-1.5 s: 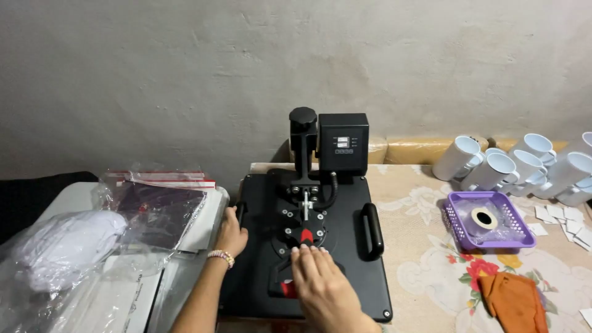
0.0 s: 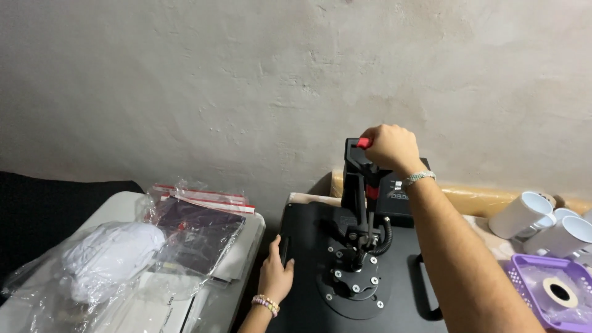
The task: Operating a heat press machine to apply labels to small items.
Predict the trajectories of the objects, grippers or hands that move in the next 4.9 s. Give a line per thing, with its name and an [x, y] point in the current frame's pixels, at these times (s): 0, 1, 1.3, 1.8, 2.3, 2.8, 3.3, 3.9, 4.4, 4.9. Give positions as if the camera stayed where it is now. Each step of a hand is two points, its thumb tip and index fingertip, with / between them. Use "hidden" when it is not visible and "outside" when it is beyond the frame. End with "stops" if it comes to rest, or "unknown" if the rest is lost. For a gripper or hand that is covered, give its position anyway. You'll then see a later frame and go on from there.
black heat press head with red-grip lever: [353, 276] [423, 261] [432, 235] [438, 224] stops
brown protective sheet: hidden [379, 321] [379, 321] [379, 321] [379, 321] [358, 317] outside outside outside outside
left hand: [290, 262]/[279, 236] [383, 288]/[358, 281] [424, 271]/[393, 277] [438, 299]/[435, 296] outside outside outside outside outside [317, 294]/[320, 291]
right hand: [376, 149]/[363, 145] outside outside outside outside outside outside outside outside outside

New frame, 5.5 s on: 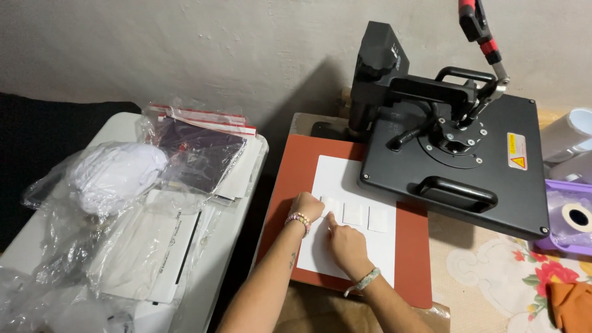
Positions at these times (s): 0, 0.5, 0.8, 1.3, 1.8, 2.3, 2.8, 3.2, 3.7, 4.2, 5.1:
brown protective sheet: [338, 314] [338, 314] [338, 314] [338, 314] [338, 314] [338, 314] [338, 314] [338, 314] [338, 314] [338, 314] [358, 320]
left hand: [318, 207]/[321, 209] [326, 205]/[324, 203] [327, 200]/[326, 200] [320, 221]/[326, 219] [353, 212]/[352, 208] [350, 207]/[356, 206] [344, 226]/[349, 231] [348, 227]/[356, 221] [370, 222]/[374, 216] [376, 218]/[381, 216] [347, 279]/[351, 274]
right hand: [333, 234]/[332, 217] [331, 231]/[333, 211] [330, 234]/[335, 214] [349, 244]/[352, 234] [360, 243]/[356, 221] [360, 246]/[361, 231] [371, 248]/[374, 243] [380, 244]/[380, 234] [383, 251]/[376, 231] [378, 259]/[376, 239] [418, 328]/[430, 308]

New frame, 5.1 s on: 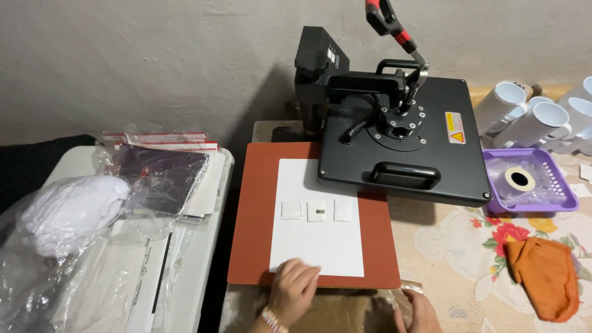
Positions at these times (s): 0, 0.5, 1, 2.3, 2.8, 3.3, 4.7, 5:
black heat press head with red-grip lever: [400, 130] [400, 130] [400, 130] [400, 130] [400, 130] [400, 130] [396, 136] [380, 175]
brown protective sheet: [338, 313] [336, 307] [333, 300] [321, 240] [313, 215] [310, 216] [307, 224] [307, 224]

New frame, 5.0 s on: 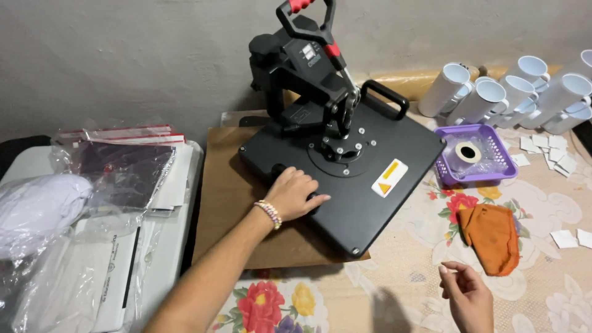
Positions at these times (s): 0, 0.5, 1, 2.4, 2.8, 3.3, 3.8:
black heat press head with red-grip lever: [340, 153] [283, 182] [279, 183] [276, 190] [267, 194] [264, 193] [268, 190]
left hand: [328, 197]/[307, 197] [212, 195]/[207, 193] [210, 191]/[208, 194] [214, 198]/[214, 196] [226, 189]/[238, 170] [312, 252]/[283, 223] [284, 232]/[284, 231]
right hand: [444, 269]/[443, 266] [364, 189]/[365, 181] [247, 12]/[271, 6] [251, 223]/[273, 196] [265, 260]/[287, 227] [314, 143]/[314, 125] [315, 125]/[321, 106]

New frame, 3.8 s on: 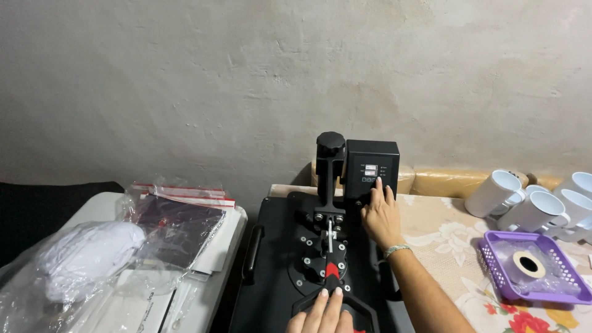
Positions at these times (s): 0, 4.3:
black heat press head with red-grip lever: [322, 268] [350, 266]
left hand: [347, 319]/[343, 318] [322, 307]/[297, 300]
right hand: [365, 208]/[371, 192] outside

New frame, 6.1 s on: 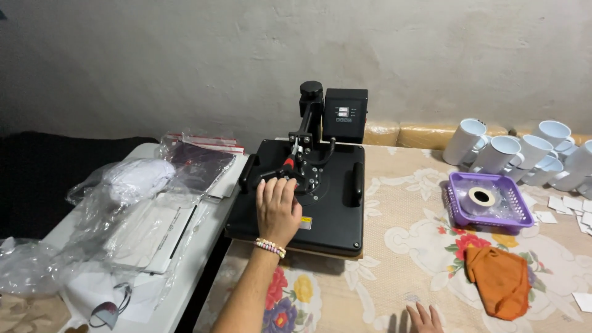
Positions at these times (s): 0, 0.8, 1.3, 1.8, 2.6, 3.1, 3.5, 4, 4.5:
black heat press head with red-grip lever: [301, 188] [299, 167] [294, 168] [281, 161] [292, 171] stops
left hand: [293, 201]/[294, 181] [286, 192]/[282, 182] [284, 192]/[286, 177] [249, 192]/[240, 176] [263, 164]/[260, 150] stops
right hand: [415, 323]/[407, 301] [294, 200]/[288, 178] [280, 185]/[282, 162] [276, 179]/[277, 166] [268, 183]/[281, 176] [264, 186]/[270, 160] [271, 202]/[270, 158] [271, 200]/[270, 159] [269, 197]/[268, 157]

